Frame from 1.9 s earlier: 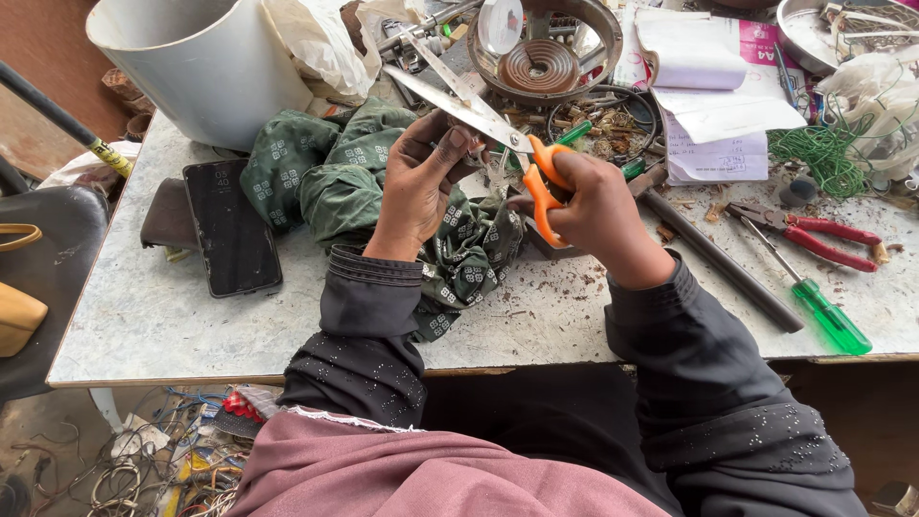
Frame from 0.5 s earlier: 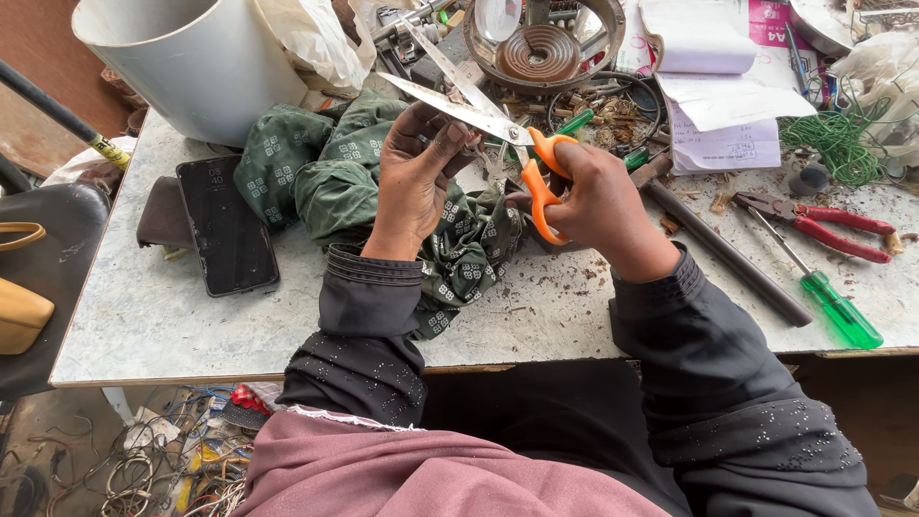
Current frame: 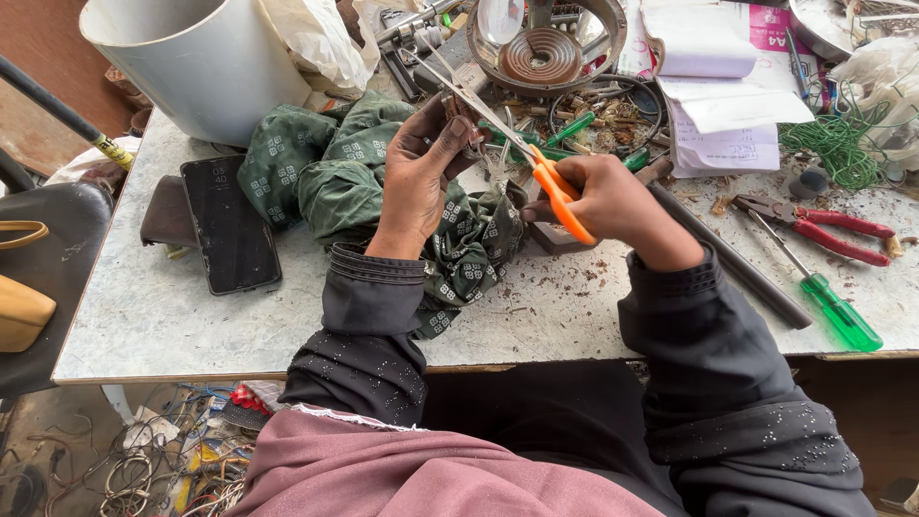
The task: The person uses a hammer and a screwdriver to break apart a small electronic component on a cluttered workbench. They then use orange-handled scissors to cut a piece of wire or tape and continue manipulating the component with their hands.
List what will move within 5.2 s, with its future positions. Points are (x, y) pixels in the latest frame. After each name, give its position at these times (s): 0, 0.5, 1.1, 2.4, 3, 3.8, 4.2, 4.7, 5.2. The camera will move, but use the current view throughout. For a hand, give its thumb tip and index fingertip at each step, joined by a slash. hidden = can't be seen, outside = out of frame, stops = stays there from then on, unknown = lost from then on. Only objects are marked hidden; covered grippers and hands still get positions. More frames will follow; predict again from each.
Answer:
small copper-wound electronic component: (459, 124) (460, 126) (460, 127) (400, 113) (462, 146) stops
left hand: (459, 126)/(455, 94) (450, 123)/(455, 107) (471, 133)/(463, 114) (414, 116)/(394, 102) (465, 143)/(465, 122) (471, 143)/(473, 127) (476, 146)/(472, 128) (470, 141)/(469, 124) (477, 145)/(477, 126)
right hand: (529, 210)/(547, 207) (537, 189)/(558, 173) (545, 184)/(551, 152) (535, 189)/(552, 166) (516, 207)/(548, 148) (538, 191)/(558, 159) (530, 190)/(559, 138) (545, 187)/(559, 157) (521, 196)/(560, 149)

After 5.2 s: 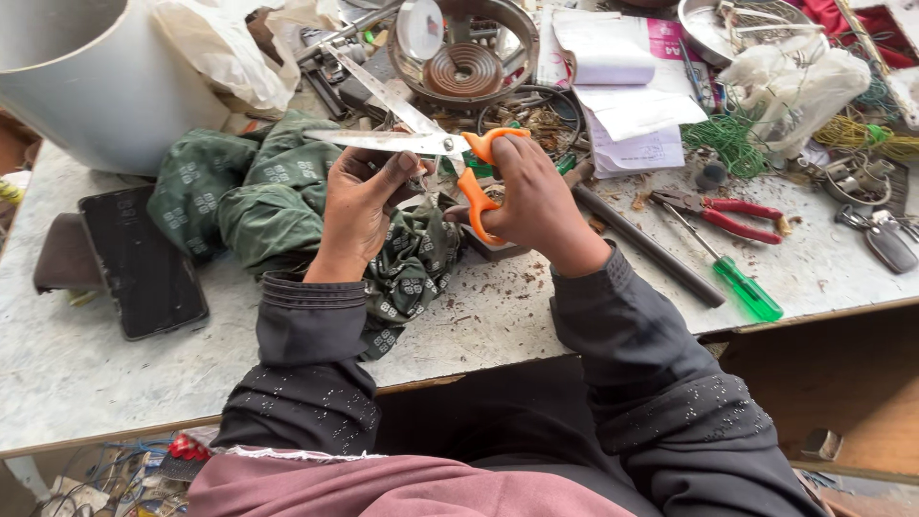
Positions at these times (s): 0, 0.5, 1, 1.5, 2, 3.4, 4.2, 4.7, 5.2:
small copper-wound electronic component: (396, 162) (390, 153) (386, 145) (378, 148) (383, 145) (394, 142) (380, 142) (372, 145) (365, 147)
left hand: (406, 157)/(405, 139) (395, 149)/(393, 136) (402, 158)/(384, 121) (383, 144)/(381, 130) (373, 136)/(385, 134) (403, 152)/(398, 127) (388, 143)/(388, 117) (378, 147)/(379, 125) (369, 146)/(371, 129)
right hand: (456, 205)/(488, 157) (466, 201)/(494, 177) (486, 209)/(493, 188) (481, 201)/(485, 157) (489, 186)/(497, 149) (482, 203)/(493, 183) (485, 198)/(491, 152) (470, 201)/(484, 157) (472, 203)/(484, 163)

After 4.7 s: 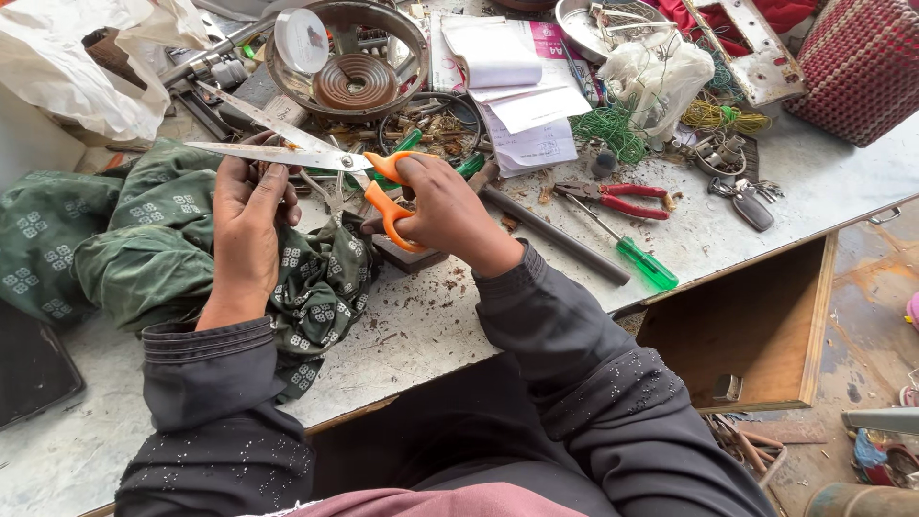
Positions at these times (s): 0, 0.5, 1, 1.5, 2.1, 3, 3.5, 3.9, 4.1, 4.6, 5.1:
orange-handled scissors: (349, 161) (350, 164) (351, 163) (350, 165) (365, 149) (350, 158) (351, 160) (352, 157) (353, 156) (361, 153) (369, 156)
small copper-wound electronic component: (269, 164) (262, 166) (256, 174) (262, 174) (271, 168) (283, 186) (272, 171) (264, 166) (260, 171) (278, 163) (295, 164)
left hand: (276, 165)/(275, 141) (266, 164)/(266, 146) (247, 161)/(251, 150) (253, 160)/(259, 152) (245, 158)/(265, 139) (274, 170)/(291, 160) (280, 168)/(285, 149) (282, 166)/(282, 137) (280, 163)/(277, 134) (271, 158)/(286, 130) (275, 160)/(297, 140)
right hand: (386, 212)/(395, 167) (389, 215)/(396, 172) (389, 214)/(401, 183) (386, 215)/(400, 184) (408, 203)/(412, 170) (401, 207)/(398, 164) (393, 202)/(403, 162) (398, 202)/(408, 162) (398, 199)/(410, 158) (400, 205)/(408, 170) (371, 216)/(385, 198)

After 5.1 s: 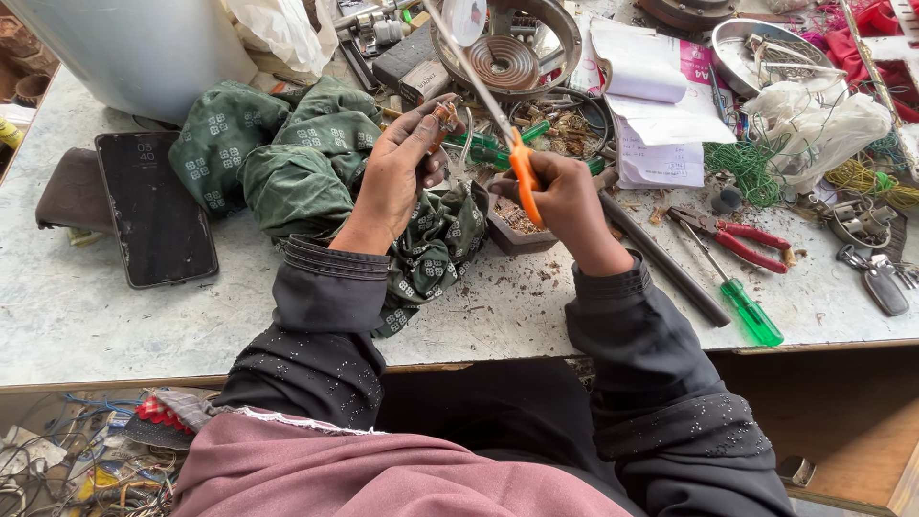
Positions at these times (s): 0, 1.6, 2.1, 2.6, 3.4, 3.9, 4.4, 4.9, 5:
orange-handled scissors: (507, 132) (481, 150) (468, 139) (474, 137) (482, 133) (499, 131) stops
small copper-wound electronic component: (442, 125) hidden hidden hidden (410, 130) (419, 122) (430, 128) (430, 115) (429, 113)
right hand: (494, 188)/(509, 175) (496, 195)/(509, 149) (495, 197)/(505, 156) (503, 197)/(515, 157) (509, 187)/(522, 161) (519, 186)/(532, 157) (493, 195)/(531, 143) (520, 193)/(534, 177) (517, 192)/(528, 177)

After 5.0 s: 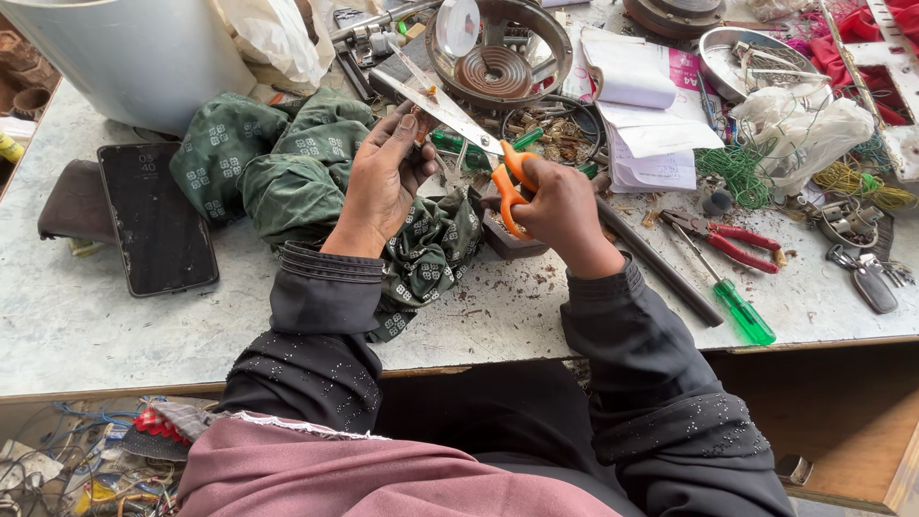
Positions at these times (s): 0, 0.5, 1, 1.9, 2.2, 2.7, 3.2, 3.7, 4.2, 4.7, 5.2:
orange-handled scissors: (488, 142) (480, 153) (490, 140) (502, 132) (498, 134) (489, 150) (488, 155) (528, 113) (499, 135) (503, 131) (493, 143)
small copper-wound electronic component: (422, 122) (426, 116) (409, 146) (438, 127) (433, 123) (427, 126) (426, 128) (413, 120) (417, 124) (423, 116) (416, 112)
left hand: (406, 117)/(421, 100) (409, 122)/(425, 103) (392, 121)/(408, 122) (428, 126)/(443, 110) (426, 127)/(439, 107) (414, 131)/(436, 107) (421, 122)/(437, 118) (407, 117)/(422, 110) (409, 131)/(424, 106) (421, 130)/(425, 97) (416, 124)/(421, 96)
right hand: (510, 196)/(521, 182) (493, 212)/(496, 203) (516, 196)/(528, 162) (517, 189)/(534, 148) (520, 189)/(531, 160) (497, 209)/(499, 192) (495, 219)/(496, 194) (515, 184)/(537, 162) (522, 187)/(538, 153) (518, 186)/(538, 160) (513, 195)/(521, 182)

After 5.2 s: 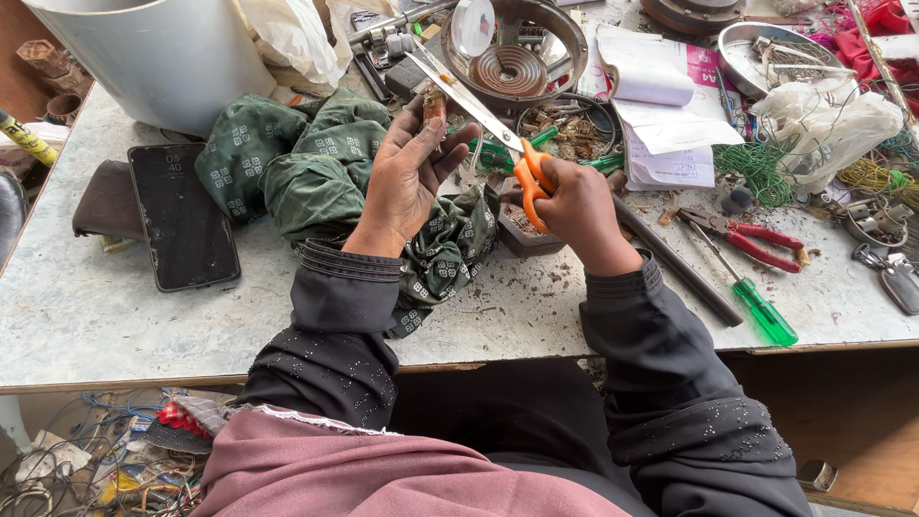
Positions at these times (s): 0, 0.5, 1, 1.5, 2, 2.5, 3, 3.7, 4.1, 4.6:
orange-handled scissors: (510, 139) (513, 134) (513, 133) (514, 131) (515, 131) (509, 130) (523, 116) (498, 133) (502, 139) (506, 131)
small copper-wound electronic component: (434, 109) (454, 120) (454, 119) (441, 108) (456, 121) (454, 123) (442, 112) (442, 121) (448, 124) (452, 133)
left hand: (433, 121)/(439, 93) (457, 133)/(458, 98) (456, 130)/(459, 98) (437, 115)/(445, 90) (459, 132)/(463, 105) (453, 129)/(456, 98) (439, 125)/(448, 102) (441, 126)/(452, 116) (441, 124)/(457, 110) (449, 126)/(466, 113)
right hand: (531, 191)/(538, 178) (503, 189)/(534, 168) (506, 195)/(536, 166) (509, 195)/(545, 145) (528, 185)/(550, 148) (525, 186)/(541, 169) (533, 183)/(553, 145) (520, 198)/(536, 169) (516, 200)/(531, 174) (524, 194)/(540, 154)

